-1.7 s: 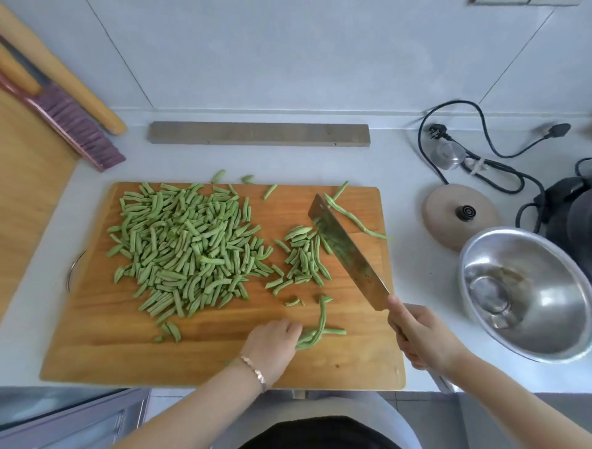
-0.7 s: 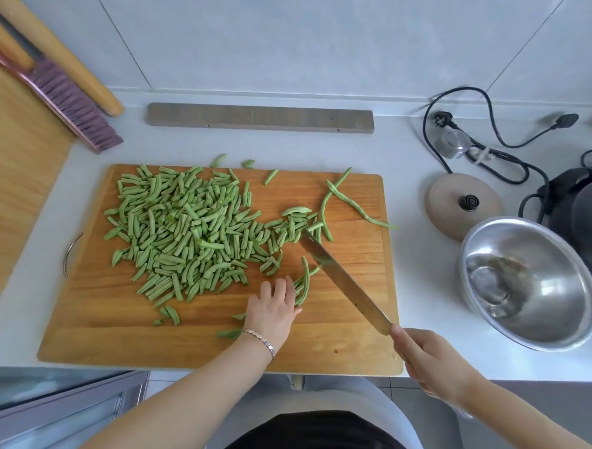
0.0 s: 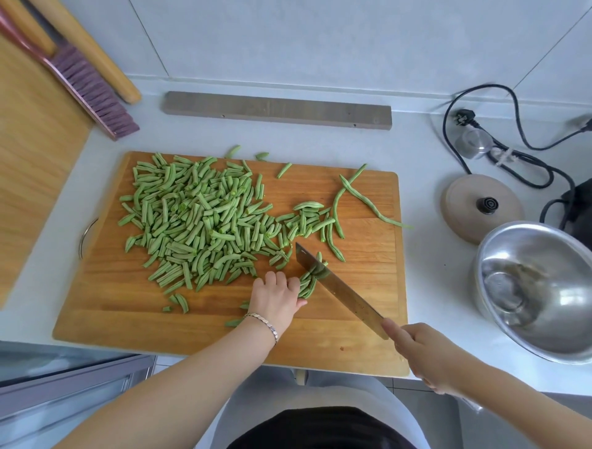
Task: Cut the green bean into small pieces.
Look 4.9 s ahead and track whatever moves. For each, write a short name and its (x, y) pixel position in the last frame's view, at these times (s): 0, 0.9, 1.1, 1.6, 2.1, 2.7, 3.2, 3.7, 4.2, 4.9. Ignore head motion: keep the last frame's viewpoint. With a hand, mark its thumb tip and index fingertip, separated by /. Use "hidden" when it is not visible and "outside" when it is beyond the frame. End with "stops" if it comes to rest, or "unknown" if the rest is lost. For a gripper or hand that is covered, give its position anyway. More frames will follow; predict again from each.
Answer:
steel cleaver: (364, 310) (360, 317) (351, 314) (343, 308) (337, 300) (357, 297) (341, 304) (343, 296) (324, 316) (322, 290)
bunch of green beans: (305, 285) (298, 279) (301, 278) (301, 276) (289, 281) (303, 275) (301, 279) (284, 291) (281, 292) (251, 283)
left hand: (300, 314)/(280, 297) (293, 300)/(272, 285) (290, 299)/(275, 285) (288, 301)/(275, 288) (289, 294)/(267, 271) (306, 295)/(281, 283) (292, 304)/(276, 291) (296, 298)/(268, 268) (281, 294)/(271, 291) (252, 288)/(243, 275)
right hand: (379, 317)/(410, 346) (375, 330)/(405, 356) (365, 326)/(401, 357) (355, 319)/(387, 352) (349, 316)/(357, 342) (381, 302)/(391, 347) (357, 307)/(369, 342) (365, 309)/(377, 350) (342, 320)/(349, 354) (341, 305)/(353, 341)

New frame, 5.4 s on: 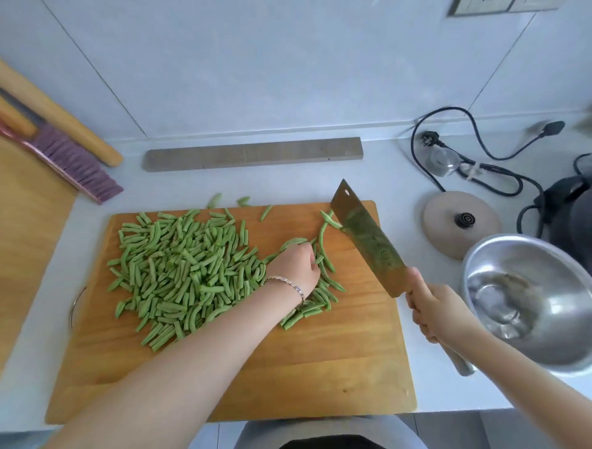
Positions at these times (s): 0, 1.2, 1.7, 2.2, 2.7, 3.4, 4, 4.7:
steel cleaver: (387, 263) (382, 254) (379, 270) (380, 274) (399, 286) (414, 269) (405, 264) (391, 300)
few long green beans: (325, 231) (260, 259) (276, 304) (284, 332) (311, 300) (321, 246) (321, 243) (299, 323)
left hand: (313, 259)/(309, 257) (288, 251)/(286, 259) (266, 294)/(277, 291) (301, 329)/(288, 332) (302, 306)/(309, 282) (326, 259)/(320, 267) (320, 251)/(310, 253) (297, 325)/(285, 316)
right hand: (406, 267)/(414, 308) (400, 261)/(413, 301) (398, 274)/(410, 317) (400, 280)/(412, 324) (420, 294)/(429, 338) (434, 277)/(440, 318) (422, 271)/(429, 312) (415, 310)/(427, 348)

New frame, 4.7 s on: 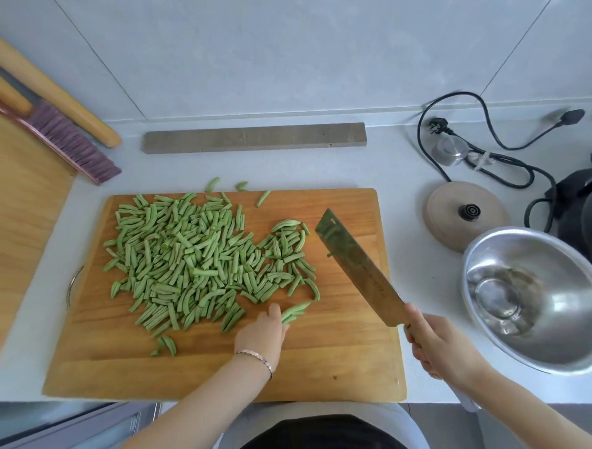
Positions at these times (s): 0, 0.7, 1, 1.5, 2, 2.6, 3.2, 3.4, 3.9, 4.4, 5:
steel cleaver: (381, 294) (348, 333) (352, 338) (350, 335) (347, 334) (337, 342) (324, 349) (318, 338) (315, 358) (311, 354) (313, 334)
few long green beans: (290, 314) (279, 311) (275, 317) (269, 328) (277, 305) (280, 315) (279, 314) (277, 313) (260, 326) (265, 319) (260, 317)
left hand: (288, 317)/(276, 307) (275, 318)/(268, 303) (264, 319)/(269, 299) (268, 350)/(264, 329) (279, 315)/(269, 305) (277, 336)/(271, 320) (279, 337)/(272, 328) (279, 334)/(271, 324) (266, 345)/(242, 326) (266, 344)/(257, 338) (267, 330)/(245, 308)
right hand: (405, 306)/(416, 344) (369, 342)/(394, 381) (372, 345)/(398, 384) (371, 347)/(396, 386) (367, 350)/(388, 386) (359, 360)/(385, 387) (342, 358)/(370, 394) (337, 342)/(360, 381) (340, 376)/(369, 405) (327, 366)/(350, 399) (330, 341)/(354, 376)

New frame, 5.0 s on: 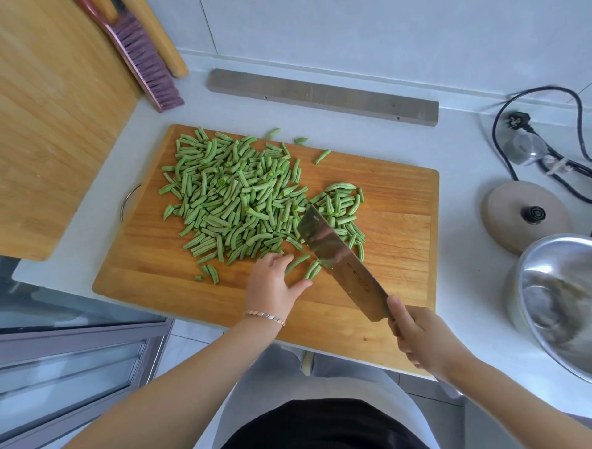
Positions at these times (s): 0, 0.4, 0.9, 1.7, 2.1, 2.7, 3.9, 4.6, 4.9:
steel cleaver: (363, 288) (347, 312) (336, 300) (353, 297) (349, 298) (338, 295) (429, 236) (454, 171) (453, 168)
few long green beans: (303, 267) (291, 285) (288, 277) (293, 270) (290, 274) (289, 278) hidden hidden hidden
small heap of cut green beans: (339, 215) (339, 215) (339, 215) (339, 215) (339, 215) (339, 215) (337, 205) (327, 212) (318, 226)
left hand: (309, 279)/(289, 255) (284, 284)/(276, 277) (291, 278)/(283, 268) (296, 271)/(288, 259) (288, 282)/(274, 266) (286, 281)/(281, 275) (351, 250)/(356, 220) (384, 208)/(389, 201) (360, 176)/(356, 170)
right hand: (383, 297)/(395, 335) (372, 325)/(384, 352) (359, 311)/(362, 338) (373, 304)/(387, 343) (372, 302)/(378, 331) (360, 301)/(368, 337) (445, 245)/(441, 284) (467, 176)/(454, 215) (467, 175)/(455, 212)

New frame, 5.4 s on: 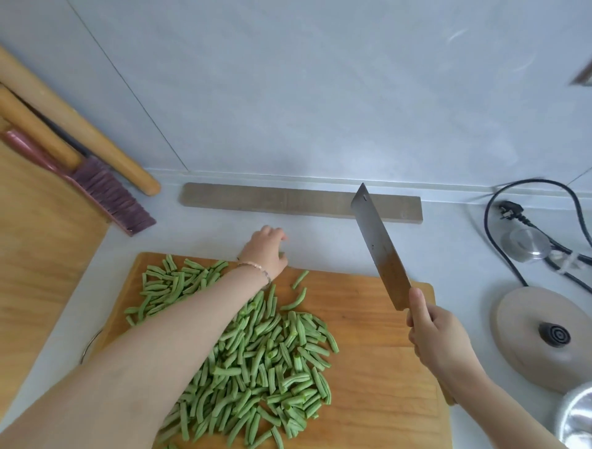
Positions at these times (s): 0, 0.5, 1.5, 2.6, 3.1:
steel cleaver: (394, 275) (373, 260) (362, 283) (405, 342) (395, 358)
left hand: (284, 252)/(286, 240) (273, 250)/(286, 248) (251, 250)/(255, 239) (293, 314)/(300, 286) (261, 335)/(261, 340)
right hand: (411, 289)/(413, 328) (387, 270)/(390, 308) (374, 296)/(382, 331) (410, 378)/(416, 400) (382, 392)/(404, 388)

